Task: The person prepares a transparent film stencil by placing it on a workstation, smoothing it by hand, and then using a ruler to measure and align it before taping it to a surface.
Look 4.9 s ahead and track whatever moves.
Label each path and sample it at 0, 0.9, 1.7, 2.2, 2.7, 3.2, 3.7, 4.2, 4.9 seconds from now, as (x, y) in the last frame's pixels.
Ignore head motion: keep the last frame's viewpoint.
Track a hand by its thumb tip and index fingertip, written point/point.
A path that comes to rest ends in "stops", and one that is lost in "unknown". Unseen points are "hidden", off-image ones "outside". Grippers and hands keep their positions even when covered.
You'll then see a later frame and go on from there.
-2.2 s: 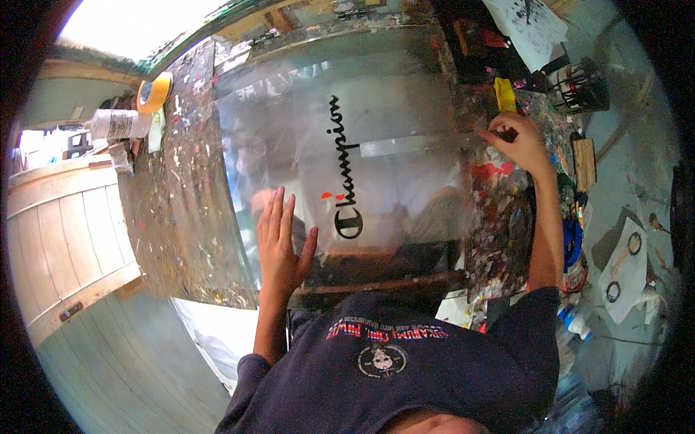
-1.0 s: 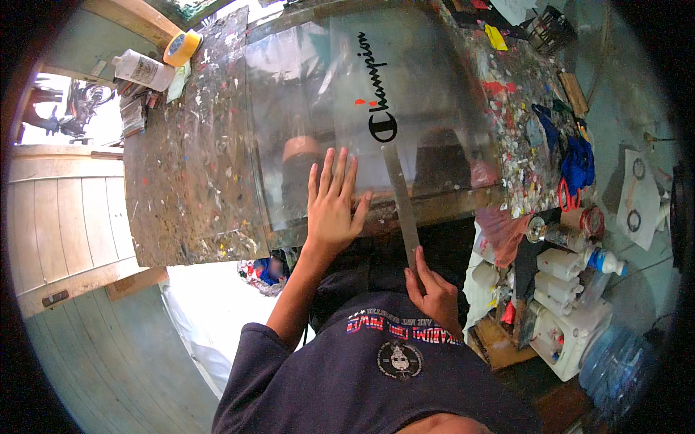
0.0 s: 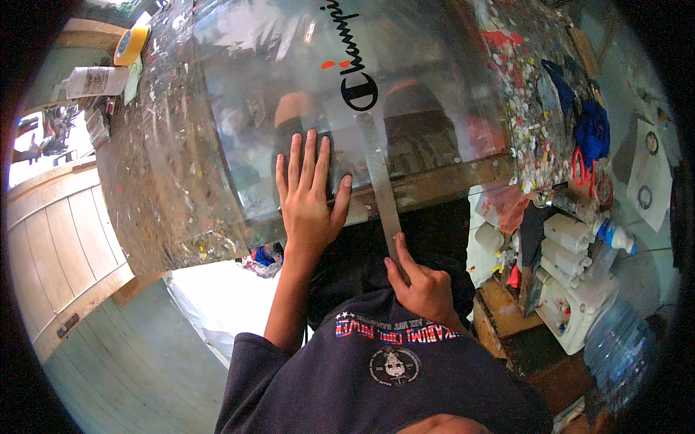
steel ruler: (383, 190) (382, 188) (384, 189) (416, 171) (341, 9) (327, 6) (329, 8) (329, 12) outside
left hand: (344, 177)/(324, 139) (344, 176)/(324, 137) (346, 176)/(325, 137) (349, 176)/(331, 132) (322, 22)/outside (308, 41)/(295, 11) unknown
right hand: (386, 265)/(398, 232) (385, 265)/(399, 230) (385, 262)/(397, 229) (412, 268)/(436, 227) (358, 65)/(368, 30) (341, 64)/(349, 33) (340, 72)/(348, 32) (339, 75)/(348, 42) (364, 59)/(379, 24)

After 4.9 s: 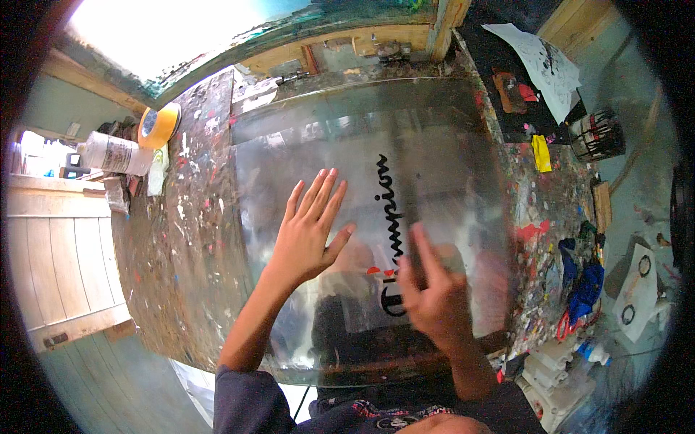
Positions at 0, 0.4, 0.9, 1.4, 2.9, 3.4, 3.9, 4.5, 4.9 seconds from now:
steel ruler: (410, 197) (548, 227) (559, 223) (559, 223) (559, 223) (553, 225) (544, 279) (407, 364) (400, 358)
left hand: (352, 226)/(345, 181) (362, 227)/(354, 173) (328, 180)/(309, 136) unknown
right hand: (408, 265)/(430, 223) (539, 271)/(554, 252) (525, 190)/(532, 171) (446, 136)/(445, 110) (446, 128)/(447, 103) (542, 243)/(555, 240) (517, 310)/(532, 289) (402, 381)/(414, 358) (393, 382)/(406, 358)

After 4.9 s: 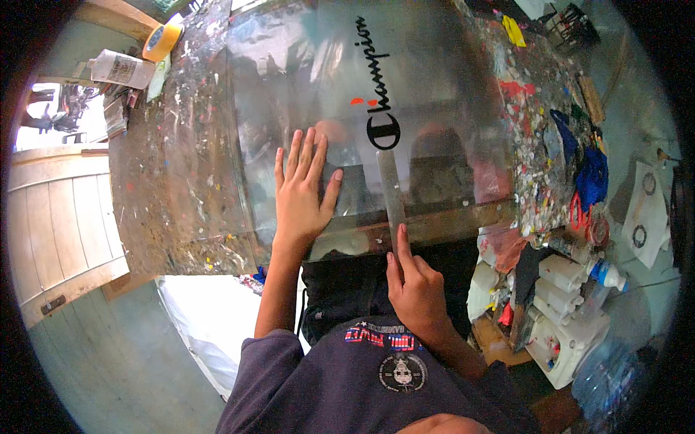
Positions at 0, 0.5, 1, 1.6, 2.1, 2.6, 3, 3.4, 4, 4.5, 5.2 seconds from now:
steel ruler: (395, 212) (394, 216) (409, 226) (370, 33) (357, 31) (357, 34) (358, 36) (351, 36) (352, 34) (353, 35) (532, 67)
left hand: (337, 173)/(324, 136) (336, 170)/(324, 135) (335, 173)/(321, 134) (351, 49)/(343, 14) (333, 74)/(324, 38) unknown
right hand: (392, 261)/(403, 224) (383, 260)/(398, 224) (398, 286)/(425, 243) (379, 103)/(388, 53) (362, 98)/(370, 57) (359, 100)/(371, 61) (358, 99)/(369, 63) (353, 104)/(364, 66) (353, 98)/(364, 61) (354, 96)/(366, 62) (530, 106)/(541, 98)

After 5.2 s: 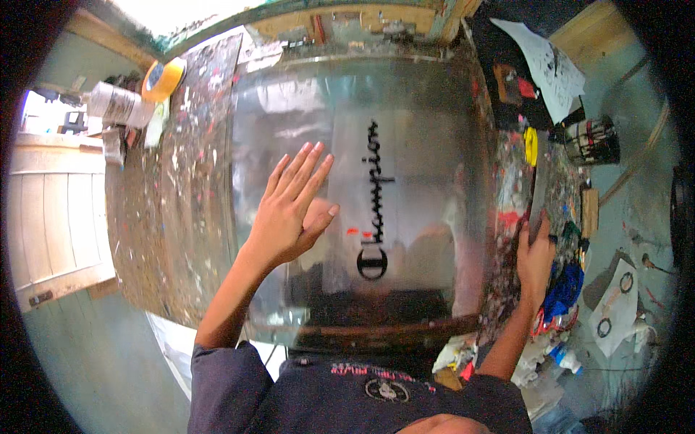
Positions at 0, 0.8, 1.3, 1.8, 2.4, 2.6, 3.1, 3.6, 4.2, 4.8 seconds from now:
steel ruler: (540, 190) (540, 227) stops
left hand: (333, 207)/(330, 156) (250, 289)/(217, 272) unknown
right hand: (525, 225)/(539, 213) (436, 317)/(446, 295) unknown

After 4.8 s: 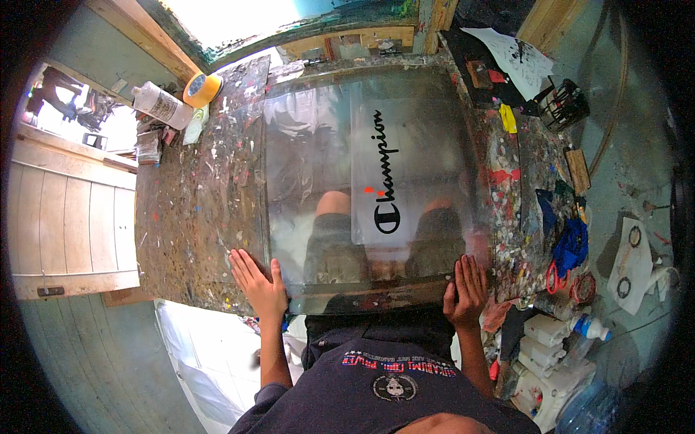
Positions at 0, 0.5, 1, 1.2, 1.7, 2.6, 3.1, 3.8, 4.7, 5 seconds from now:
steel ruler: (527, 180) (526, 178) (531, 166) (487, 206) (400, 293) (392, 291) (390, 289) (423, 279) (380, 145) (378, 145)
right hand: (454, 283)/(459, 260) (522, 208)/(538, 200) (525, 195)/(539, 196) (488, 250)/(504, 242) (402, 357)/(417, 331) (385, 358)/(402, 331) (383, 356)/(401, 329) (409, 351)/(431, 321) (379, 191)/(389, 162) (377, 193)/(389, 164)

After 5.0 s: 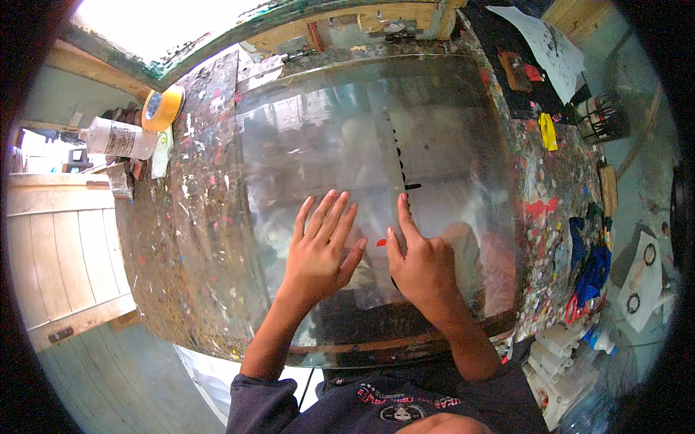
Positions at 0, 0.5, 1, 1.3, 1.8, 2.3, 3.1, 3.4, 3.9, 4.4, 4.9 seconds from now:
steel ruler: (392, 174) (390, 172) (392, 171) (501, 197) (585, 231) (586, 234) (574, 252) stops
small piece of tape: hidden hidden hidden hidden hidden hidden hidden hidden hidden (514, 313) (496, 308)
right hand: (392, 236)/(405, 196) (386, 235)/(403, 195) (387, 235)/(403, 194) (476, 252)/(504, 216) (564, 268)/(580, 258) (571, 253)/(577, 253) (594, 177)/(605, 172) (595, 177)/(608, 172) (607, 206)/(620, 195) (512, 315)/(521, 299) (497, 316)/(499, 304)

